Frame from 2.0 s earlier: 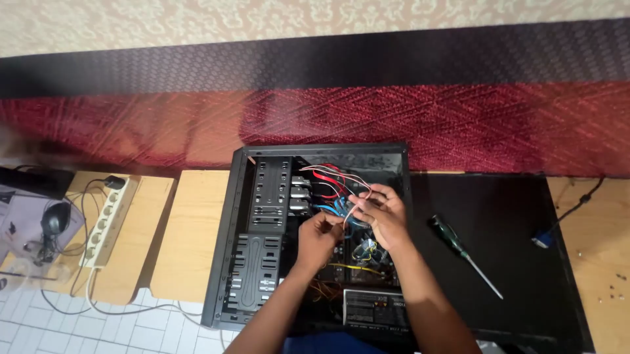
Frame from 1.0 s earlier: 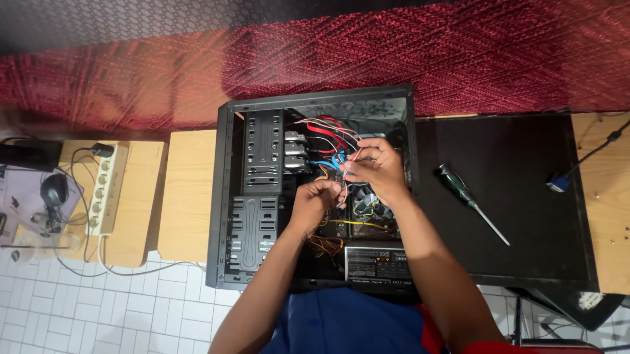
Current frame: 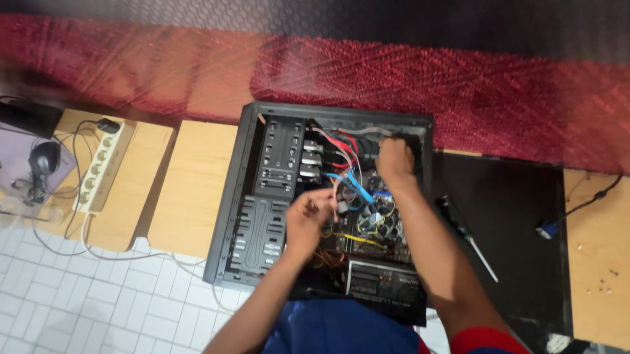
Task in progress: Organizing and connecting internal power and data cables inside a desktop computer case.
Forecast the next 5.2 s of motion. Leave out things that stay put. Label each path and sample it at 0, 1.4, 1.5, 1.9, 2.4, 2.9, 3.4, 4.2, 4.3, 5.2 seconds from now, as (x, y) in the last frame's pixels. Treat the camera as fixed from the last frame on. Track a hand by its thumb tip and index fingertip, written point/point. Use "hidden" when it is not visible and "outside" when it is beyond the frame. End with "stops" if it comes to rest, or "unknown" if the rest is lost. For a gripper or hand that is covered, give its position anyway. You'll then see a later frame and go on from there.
thin red and white wire bundle: (348, 160) (357, 156) (363, 155) (373, 159) (365, 162) (371, 161) (367, 181) (377, 189) (378, 193) (377, 178)
left hand: (335, 206)/(332, 193) (364, 214)/(365, 205) (367, 216)/(370, 211) (367, 212)/(365, 189) (361, 203)/(362, 191) (362, 169)/(347, 153) (419, 153)/(410, 141) (388, 179)/(399, 180) (389, 180)/(398, 183) (360, 196)/(392, 154)
right hand: (382, 157)/(380, 149) (373, 212)/(366, 211) (375, 212)/(371, 206) (378, 197)/(375, 194) (371, 195)/(370, 188) (370, 197)/(368, 190) (362, 210)/(359, 201) (394, 219)/(380, 218) (388, 224)/(379, 225) (398, 212)/(394, 210)

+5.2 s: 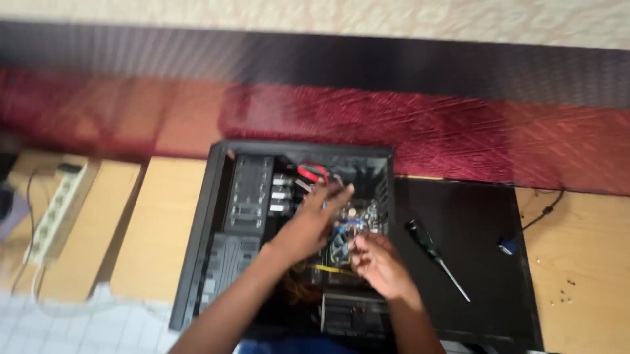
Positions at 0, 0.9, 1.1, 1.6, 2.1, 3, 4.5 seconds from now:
thin red and white wire bundle: (340, 209) (336, 204) (338, 203) (340, 203) (340, 206) (340, 211) (353, 151)
left hand: (325, 228)/(351, 189) (333, 244)/(323, 230) (332, 243)/(321, 231) (333, 245)/(323, 235) (331, 244)/(320, 233) (338, 264)/(341, 255) (365, 172)/(370, 174)
right hand: (362, 241)/(359, 238) (345, 248)/(345, 232) (346, 243)/(350, 229) (345, 239)/(355, 228) (346, 244)/(361, 237) (343, 252)/(357, 243) (372, 207)/(379, 196)

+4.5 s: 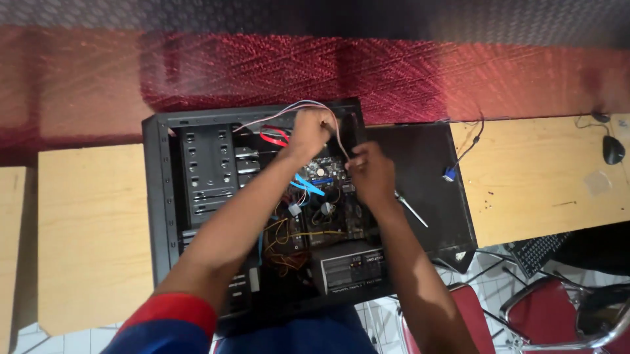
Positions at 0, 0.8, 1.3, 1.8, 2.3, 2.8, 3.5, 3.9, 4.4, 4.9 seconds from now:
thin red and white wire bundle: (320, 105) (327, 135) (330, 110) (318, 123) (318, 125) (317, 123) (328, 119) (325, 130) stops
left hand: (333, 128)/(340, 130) (310, 149)/(319, 149) (196, 155)/(200, 142) (185, 161)/(192, 153) (182, 161)/(191, 155) (182, 163)/(187, 151) (192, 160)/(194, 148) (190, 140)/(189, 130) (182, 142)/(184, 133) (180, 141)/(183, 132)
right hand: (348, 166)/(355, 154) (331, 172)/(328, 167) (343, 137)/(343, 132) (335, 153)/(336, 155) (327, 151)/(327, 148) (330, 149)/(327, 146) (348, 145)/(338, 145) (346, 158)/(338, 158) (337, 159)/(333, 157) (335, 157)/(334, 156)

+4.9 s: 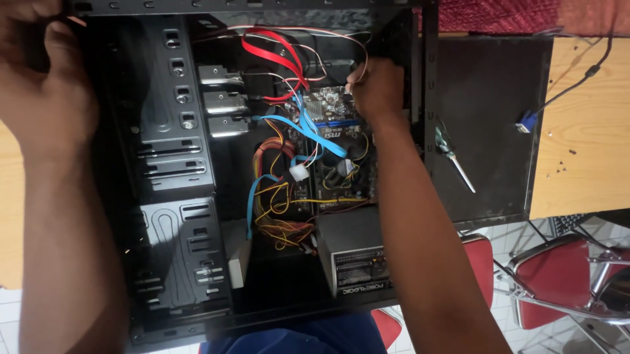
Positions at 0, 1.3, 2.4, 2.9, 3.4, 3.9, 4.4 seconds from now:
thin red and white wire bundle: (346, 38) (343, 40) (339, 37) (336, 41) (324, 32) (324, 41) (327, 47)
left hand: (58, 32)/(57, 10) (51, 36)/(50, 10) (50, 28)/(42, 1) (55, 22)/(56, 11) (76, 15)/(75, 3) (94, 17)/(93, 4) (100, 15)/(101, 4)
right hand: (354, 86)/(353, 84) (355, 89)/(350, 87) (398, 37)/(379, 47) (366, 33)/(375, 26) (353, 54)/(367, 28) (341, 95)/(353, 65) (376, 64)/(380, 43)

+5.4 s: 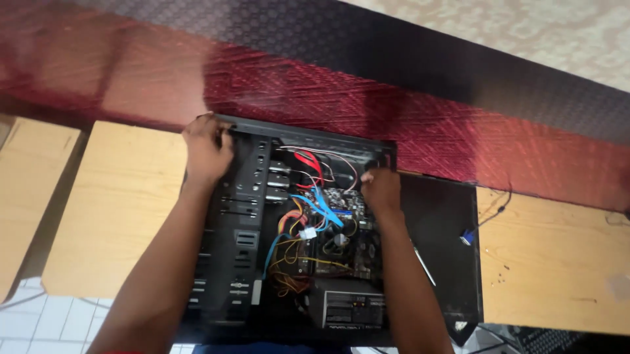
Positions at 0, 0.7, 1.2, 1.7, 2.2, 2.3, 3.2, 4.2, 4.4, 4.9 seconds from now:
right hand: (370, 183)/(363, 180) (365, 182)/(359, 182) (364, 187)/(354, 183) (361, 184)/(353, 182) (364, 182)/(353, 183) (362, 184)/(354, 184) (356, 184)/(358, 183) (356, 185)/(359, 187) (360, 188)/(361, 189) (364, 186)/(357, 173)

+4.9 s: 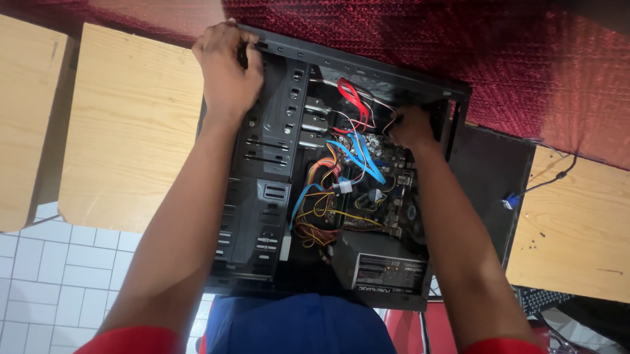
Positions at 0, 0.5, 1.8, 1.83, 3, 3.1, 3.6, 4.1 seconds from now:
left hand: (253, 50)/(255, 42) (250, 50)/(254, 40) (257, 46)/(257, 40) (257, 47)/(257, 41) (252, 45)/(253, 41) (252, 46)/(255, 41) (262, 43)/(263, 36) (382, 127)/(391, 117)
right hand: (398, 137)/(392, 120) (388, 139)/(389, 127) (388, 138)/(399, 139) (388, 139)/(397, 137) (403, 148)/(409, 131) (437, 160)/(452, 151) (417, 198)/(440, 182) (411, 196)/(435, 181)

